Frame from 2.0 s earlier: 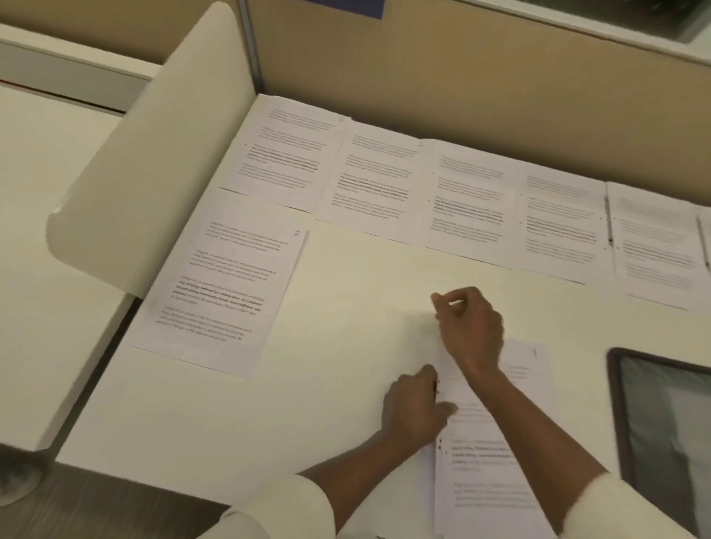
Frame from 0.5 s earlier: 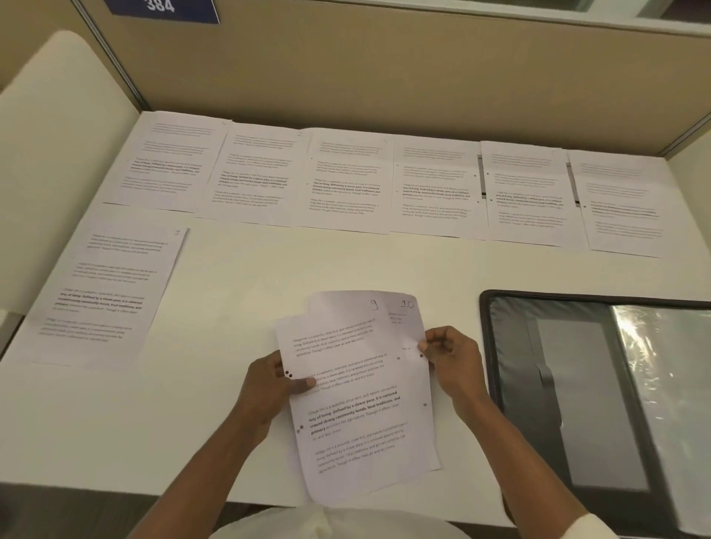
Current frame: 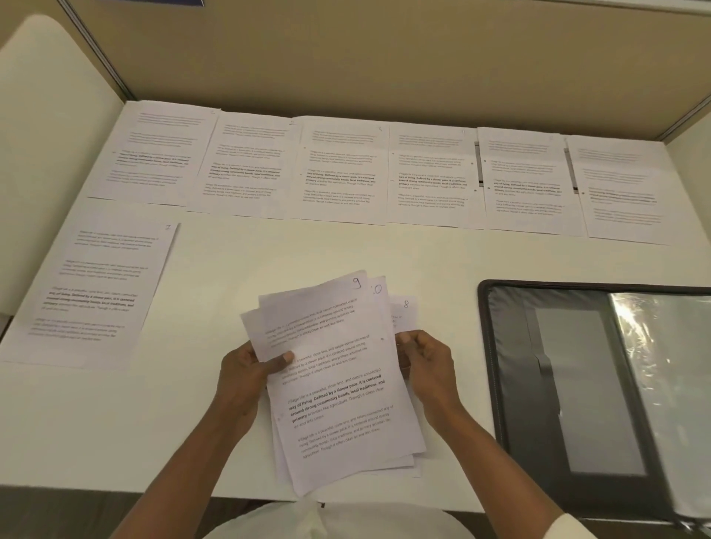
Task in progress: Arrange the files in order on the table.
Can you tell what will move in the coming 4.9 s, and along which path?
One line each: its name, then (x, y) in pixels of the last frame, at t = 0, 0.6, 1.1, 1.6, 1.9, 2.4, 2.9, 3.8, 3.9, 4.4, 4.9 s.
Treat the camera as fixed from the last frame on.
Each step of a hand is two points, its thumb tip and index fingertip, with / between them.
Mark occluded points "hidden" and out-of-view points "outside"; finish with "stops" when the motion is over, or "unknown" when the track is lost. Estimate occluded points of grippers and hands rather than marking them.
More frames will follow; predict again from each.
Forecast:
printed sheet numbered 8: (404, 317) (380, 375) (346, 379) (240, 307) (215, 296) (152, 292) (152, 292) (152, 292) (152, 292) (152, 275) (149, 274)
printed sheet numbered 9: (333, 383) (306, 398) (255, 401) (166, 401) (150, 399) (142, 405) (130, 407) (133, 402) (123, 401) (128, 392) (128, 394)
printed sheet numbered 10: (383, 333) (360, 356) (310, 335) (252, 320) (233, 317) hidden hidden hidden hidden hidden hidden
left hand: (293, 359)/(285, 338) (270, 365)/(264, 344) (221, 364)/(214, 344) (126, 372)/(128, 348) (117, 371)/(119, 346) (113, 378)/(113, 355) (111, 381)/(111, 360) (110, 384)/(108, 359) (108, 384)/(102, 359) (103, 383)/(110, 348) (114, 381)/(122, 344)
right hand: (404, 338)/(391, 344) (371, 355)/(415, 329) (378, 344)/(413, 307) (301, 286)/(335, 250) (283, 279)/(307, 244) (160, 294)/(159, 251) (122, 305)/(128, 259) (187, 260)/(188, 227) (226, 272)/(223, 241) (214, 309)/(217, 267) (192, 302)/(195, 260)

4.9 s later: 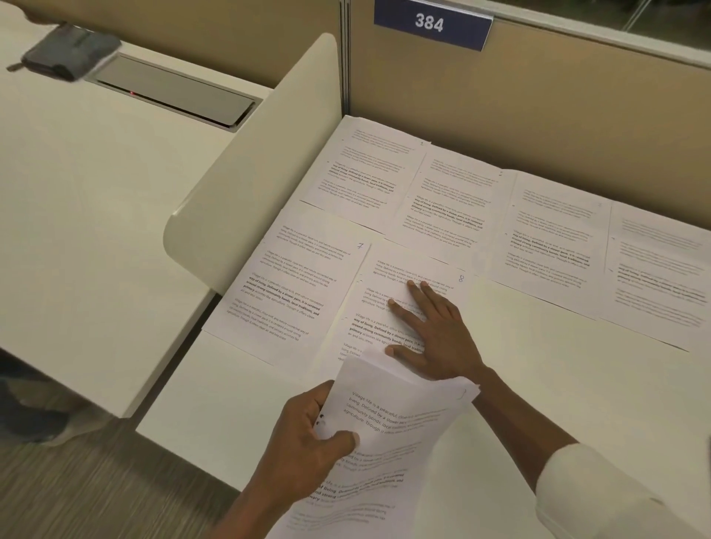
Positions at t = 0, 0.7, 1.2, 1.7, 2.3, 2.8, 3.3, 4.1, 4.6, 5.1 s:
printed sheet numbered 9: (372, 456) (373, 455) (387, 413) (404, 417) (466, 392) (474, 386) (480, 389) (496, 378) stops
printed sheet numbered 10: hidden hidden hidden (467, 425) (567, 442) (574, 440) (580, 440) (595, 421) stops
left hand: (355, 431)/(369, 394) (356, 430)/(368, 394) (362, 380)/(355, 358) (388, 379)/(381, 356) (463, 355)/(454, 336) (473, 346)/(460, 324) (545, 438)/(498, 356) (568, 429)/(513, 351) (568, 429)/(513, 351) (573, 432)/(515, 353)
right hand: (389, 344)/(395, 297) (393, 333)/(407, 295) (470, 373)/(448, 382) (476, 403)/(492, 415) (639, 430)/(665, 442) (665, 434)/(710, 434) (598, 466)/(634, 424) (618, 451)/(656, 414) (605, 447)/(645, 411) (607, 449)/(645, 417)

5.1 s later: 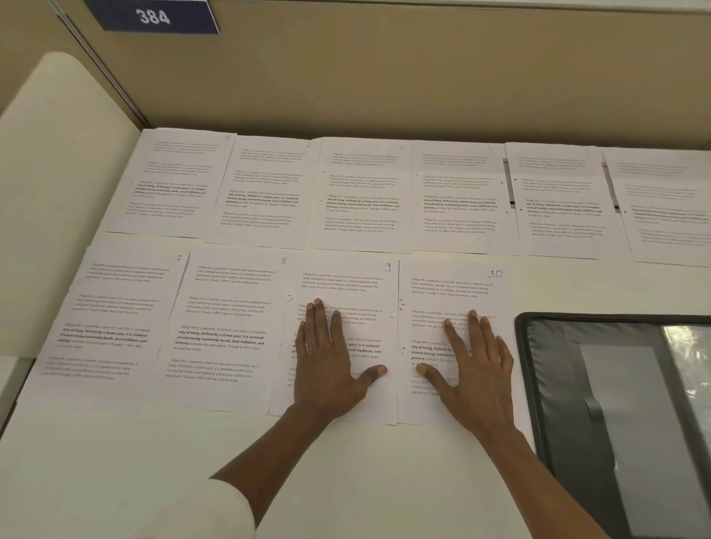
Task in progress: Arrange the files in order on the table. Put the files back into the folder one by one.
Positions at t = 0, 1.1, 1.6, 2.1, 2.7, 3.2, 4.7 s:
printed sheet numbered 1: (172, 183) (172, 183) (172, 183) (171, 179) (167, 174) (129, 135) (570, 503)
printed sheet numbered 10: (461, 339) (443, 301) stops
left hand: (388, 359)/(333, 307) (139, 255)/(100, 236) (131, 216)/(90, 206) (148, 199)/(104, 197) (128, 188)/(115, 189) (66, 164)/(45, 162) (552, 505)/(535, 483)
right hand: (424, 361)/(453, 321) (214, 250)/(219, 240) (167, 231)/(174, 203) (165, 233)/(177, 186) (159, 214)/(175, 181) (154, 153)/(207, 161) outside/(675, 532)

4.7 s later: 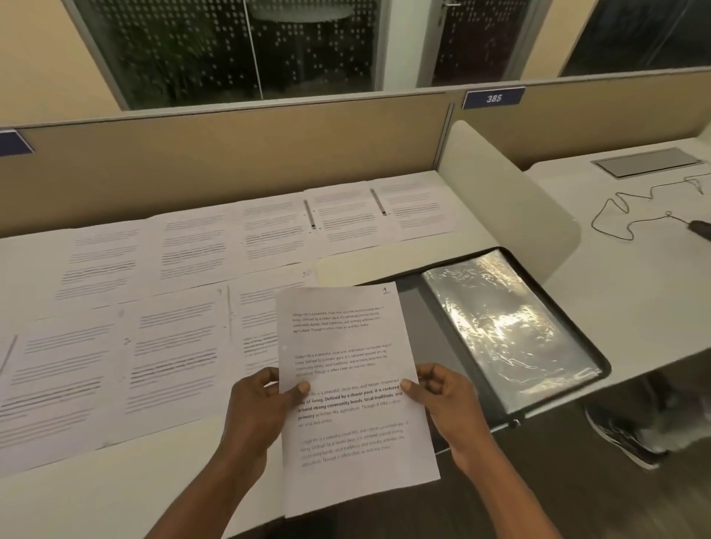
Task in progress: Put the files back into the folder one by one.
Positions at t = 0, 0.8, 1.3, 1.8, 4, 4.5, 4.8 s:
printed sheet numbered 1: (350, 395) (409, 329) (433, 312) (455, 301) hidden hidden hidden
left hand: (311, 385)/(303, 379) (377, 310)/(371, 306) (407, 297)/(401, 296) (443, 290)/(438, 291) (495, 267)/(499, 276) (498, 266)/(499, 278) (503, 274)/(505, 281)
right hand: (404, 384)/(406, 378) (453, 307)/(457, 307) (457, 252)/(449, 240) (459, 252)/(450, 249) unknown

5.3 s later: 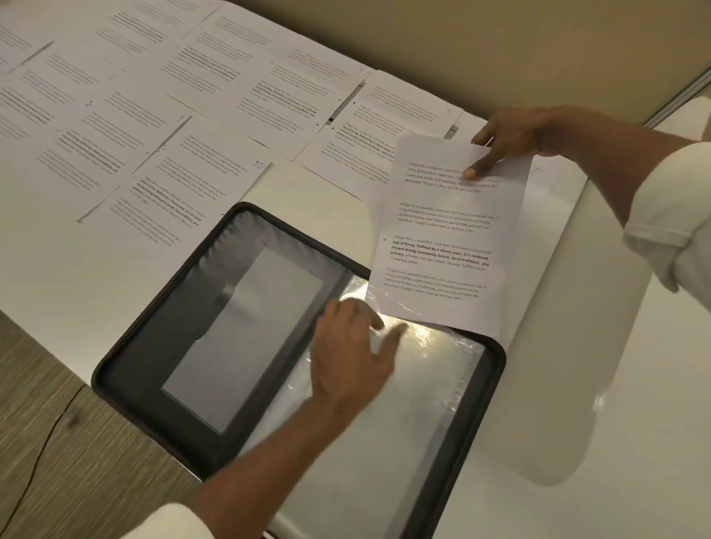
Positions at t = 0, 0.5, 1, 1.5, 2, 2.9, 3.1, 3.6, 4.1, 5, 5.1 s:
printed sheet numbered 1: (447, 236) (451, 235) (428, 222) (435, 234) (432, 232) (432, 233) (426, 222) (427, 227) stops
left hand: (399, 322)/(375, 326) (392, 250)/(382, 224) (374, 248)/(378, 226) (378, 253)/(383, 232) (374, 252)/(379, 231) (372, 249)/(379, 229) stops
right hand: (465, 183)/(469, 174) (478, 174)/(475, 167) (476, 181)/(480, 173) (488, 239)/(486, 227) (480, 260)/(474, 251) (468, 291)/(465, 279) (472, 300)/(470, 288) (473, 315)/(468, 305) (468, 311)/(463, 307) (464, 316)/(463, 311) (463, 319)/(461, 313)

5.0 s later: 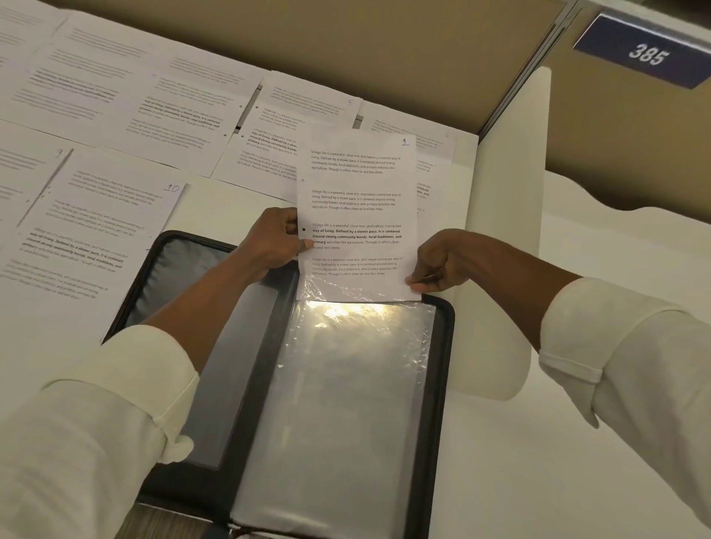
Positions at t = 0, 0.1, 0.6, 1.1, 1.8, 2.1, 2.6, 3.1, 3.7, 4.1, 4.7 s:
printed sheet numbered 1: (358, 217) (359, 218) (365, 224) (375, 266) (365, 295) (364, 313) (361, 313) (366, 330) (360, 364) (356, 372) (353, 393)
left hand: (311, 247)/(315, 225) (311, 248)/(316, 226) (316, 252)/(318, 230) (323, 267)/(316, 249) (332, 253)/(314, 247) (322, 266)/(311, 251) (305, 277)/(294, 255) (329, 359)/(289, 305) (337, 407)/(282, 344) (334, 436)/(278, 370) (330, 456)/(279, 389)
right hand: (413, 286)/(410, 282) (412, 289)/(409, 284) (406, 270)/(409, 262) (409, 271)/(413, 264) (411, 257)/(422, 249) (407, 261)/(421, 251) (400, 252)/(389, 232) (363, 249)/(358, 241) (354, 287)/(354, 277) (344, 307)/(345, 276) (341, 315)/(343, 301)

